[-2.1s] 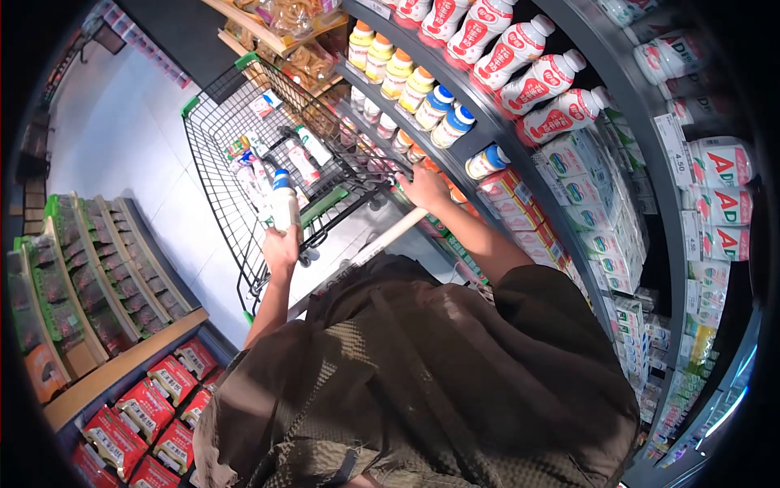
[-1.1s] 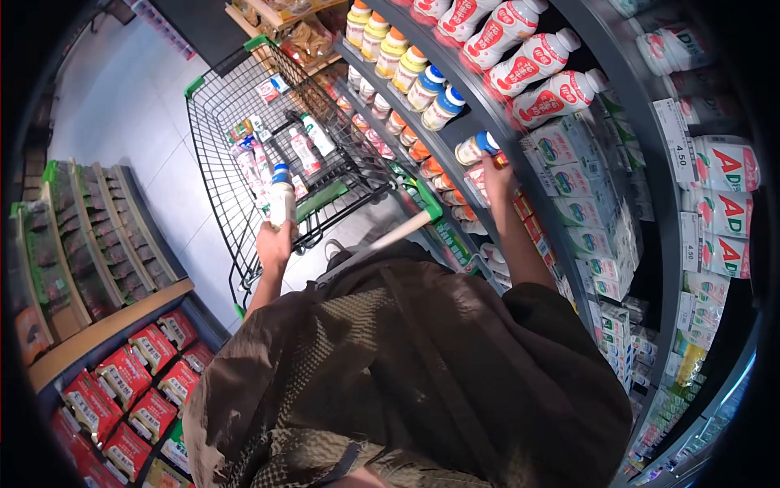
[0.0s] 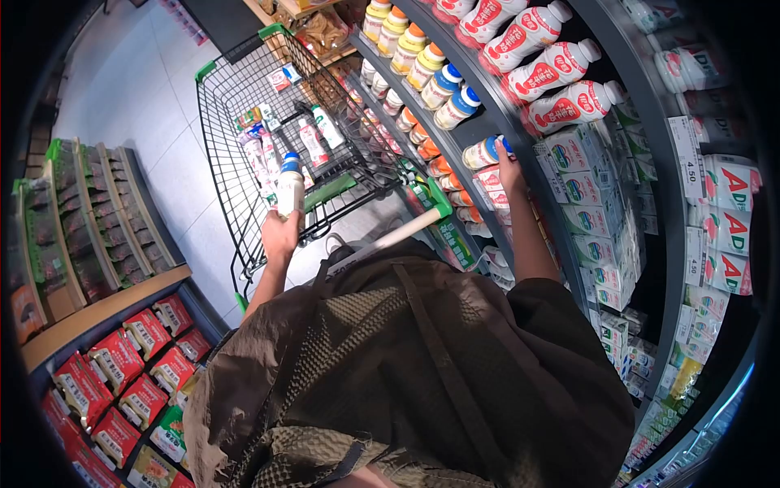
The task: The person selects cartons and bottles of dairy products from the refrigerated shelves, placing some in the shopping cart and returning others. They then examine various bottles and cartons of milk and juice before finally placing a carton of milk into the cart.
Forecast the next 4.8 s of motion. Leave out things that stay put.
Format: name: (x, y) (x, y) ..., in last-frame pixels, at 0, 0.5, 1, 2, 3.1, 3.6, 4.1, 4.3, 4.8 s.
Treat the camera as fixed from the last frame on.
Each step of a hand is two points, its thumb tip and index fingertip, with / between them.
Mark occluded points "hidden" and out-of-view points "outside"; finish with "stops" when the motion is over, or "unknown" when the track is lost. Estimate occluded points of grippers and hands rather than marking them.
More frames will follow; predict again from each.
blue-capped milk drink bottle: (290, 185) (290, 185) (290, 186) (365, 178) (468, 143) (466, 135) stops
left hand: (297, 212)/(279, 215) (297, 211)/(279, 213) (297, 211)/(280, 216) (346, 220)/(332, 188) (347, 208)/(338, 193) (347, 209)/(339, 203) stops
right hand: (496, 142)/(506, 140) (497, 140)/(513, 140) (446, 139)/(467, 125) (375, 148)/(382, 151) (454, 145)/(474, 130) (458, 135)/(478, 125) (476, 120)/(501, 107) (481, 115)/(505, 102) (482, 117)/(500, 105)

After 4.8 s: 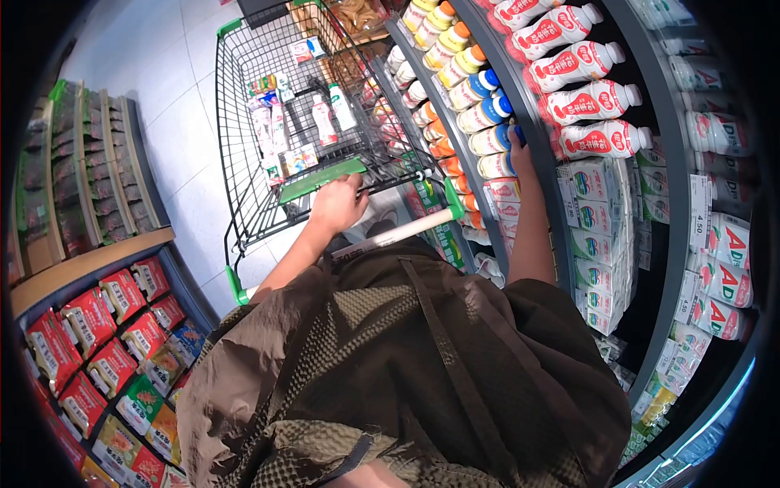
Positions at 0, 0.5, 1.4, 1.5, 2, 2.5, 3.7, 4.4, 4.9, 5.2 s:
wire shopping cart with green trim: (317, 128) (316, 130) (311, 127) (313, 126) (319, 126) (321, 114) (330, 111) (308, 114) (306, 94) (312, 96)
left hand: (362, 193)/(355, 187) (363, 193)/(356, 187) (363, 191)/(356, 189) (364, 192)/(357, 187) (341, 173)/(330, 179) (293, 197)/(281, 210) (293, 207)/(290, 209) (293, 184)/(284, 187) (294, 139)/(284, 137) (307, 133)/(285, 137)
right hand: (509, 129)/(528, 121) (508, 131)/(525, 123) (478, 140)/(505, 118) (447, 162)/(469, 130) (417, 176)/(437, 150) (422, 162)/(440, 136) (430, 161)/(453, 146) (434, 158)/(453, 162) (435, 160)/(452, 162) (439, 165)/(455, 166)

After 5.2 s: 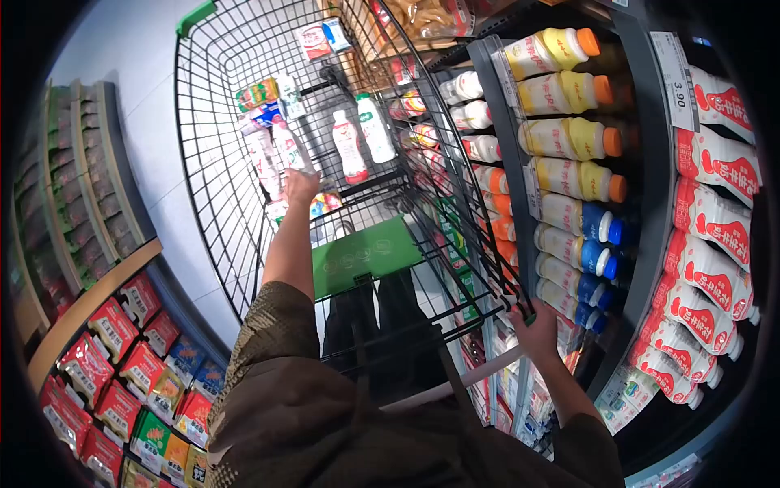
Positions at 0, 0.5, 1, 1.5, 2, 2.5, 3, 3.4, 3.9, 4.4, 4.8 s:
wire shopping cart with green trim: (341, 177) (343, 178) (399, 236) (421, 259) (470, 333) stops
pink-capped AD calcium milk bottle: (290, 149) (296, 152) (350, 220) (583, 384) hidden hidden hidden hidden hidden hidden hidden
left hand: (322, 174)/(290, 174) (317, 177)/(313, 168) (344, 251)/(359, 241) (566, 465)/(574, 402) unknown
right hand: (507, 314)/(522, 313) (507, 315)/(522, 309) (512, 321)/(526, 309) (518, 325)/(528, 308) (608, 466)/(614, 453) unknown

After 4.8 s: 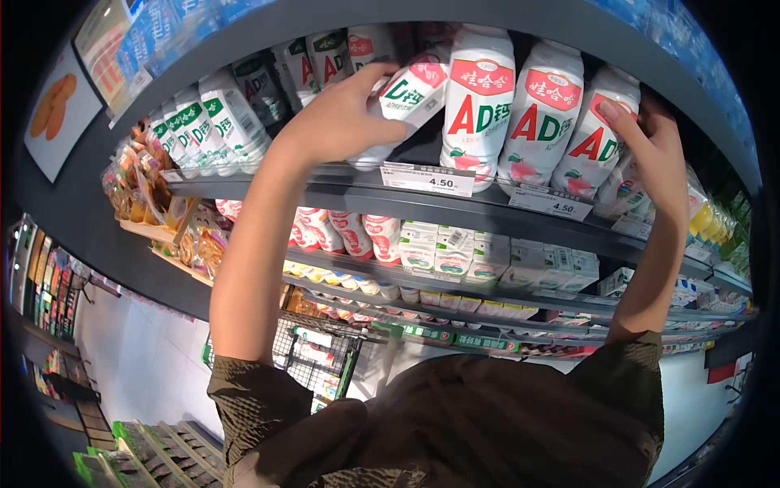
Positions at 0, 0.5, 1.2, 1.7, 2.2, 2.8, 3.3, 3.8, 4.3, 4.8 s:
wire shopping cart with green trim: (310, 357) (310, 357) (310, 357) (310, 357) (310, 357) (310, 357) (310, 357) (310, 357) (310, 357) (276, 369)
pink-capped AD calcium milk bottle: (405, 104) (364, 102) (326, 102) (345, 98) (384, 96) (402, 101) (403, 99) (407, 106) stops
left hand: (400, 127)/(389, 74) (347, 143)/(331, 86) (358, 122)/(333, 99) (365, 108)/(340, 88) (410, 131)/(390, 89) (427, 153)/(411, 91) (421, 149)/(392, 102) (411, 175)/(377, 123) (369, 176)/(335, 131) (305, 347)/(295, 340)
right hand: (607, 103)/(604, 88) (605, 104)/(603, 87) (608, 105)/(603, 90) (607, 104)/(603, 88) (603, 107)/(606, 92) (608, 100)/(607, 88) (606, 128)/(649, 94) (568, 190)/(636, 131) (434, 305)/(450, 281) (355, 355)/(344, 327)

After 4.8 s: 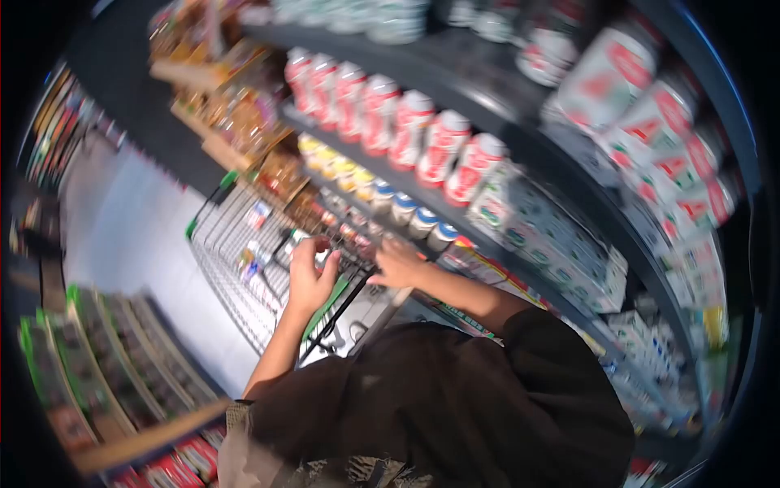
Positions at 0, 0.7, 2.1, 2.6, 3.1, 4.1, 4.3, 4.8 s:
wire shopping cart with green trim: (280, 268) (268, 290) (290, 271) (290, 270) (279, 258) (319, 269) stops
pink-capped AD calcium milk bottle: hidden (242, 301) (262, 289) (264, 287) (282, 285) (366, 303) (404, 256) (497, 108)
left hand: (335, 254)/(325, 243) (295, 352)/(291, 355) (282, 297)/(269, 302) (284, 296)/(273, 301) (283, 288)/(286, 295) (325, 276)/(332, 259) (411, 217)/(386, 152) (527, 93)/(508, 83)
right hand: (371, 281)/(370, 247) (369, 268)/(382, 255) (394, 257)/(402, 263) (391, 256)/(401, 263) (381, 253)/(401, 259) (389, 325)/(362, 316) (406, 321)/(389, 274) (525, 240)/(507, 171)

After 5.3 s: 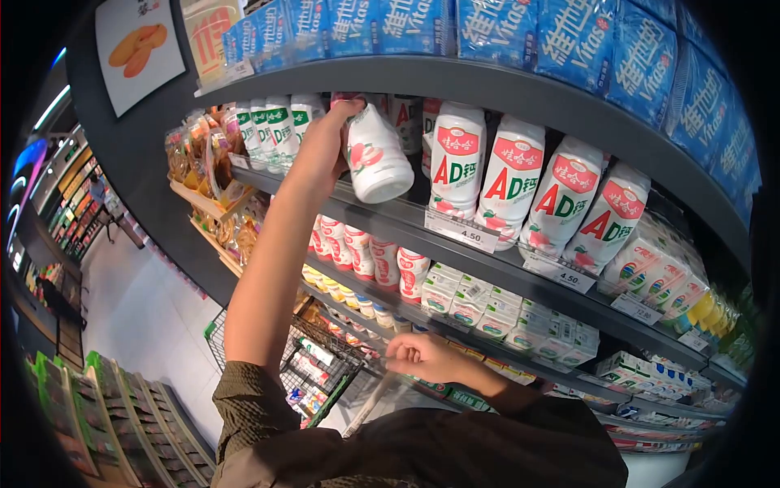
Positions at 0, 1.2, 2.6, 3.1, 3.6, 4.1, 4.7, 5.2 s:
wire shopping cart with green trim: (311, 362) (311, 362) (300, 367) (285, 383) (295, 398) (312, 415) (339, 429) (358, 445)
pink-capped AD calcium milk bottle: (372, 149) (398, 147) (408, 162) stops
left hand: (357, 103)/(367, 111) (410, 152)/(400, 130) (262, 308)/(256, 296) (285, 456)/(272, 460) (299, 469)/(290, 474) outside outside outside
right hand: (388, 367)/(392, 359) (386, 381)/(388, 371) (364, 363)/(369, 340) (363, 370)/(376, 355) (375, 376)/(390, 364) (399, 391)/(413, 380) (430, 405)/(440, 393) (448, 412)/(459, 399)

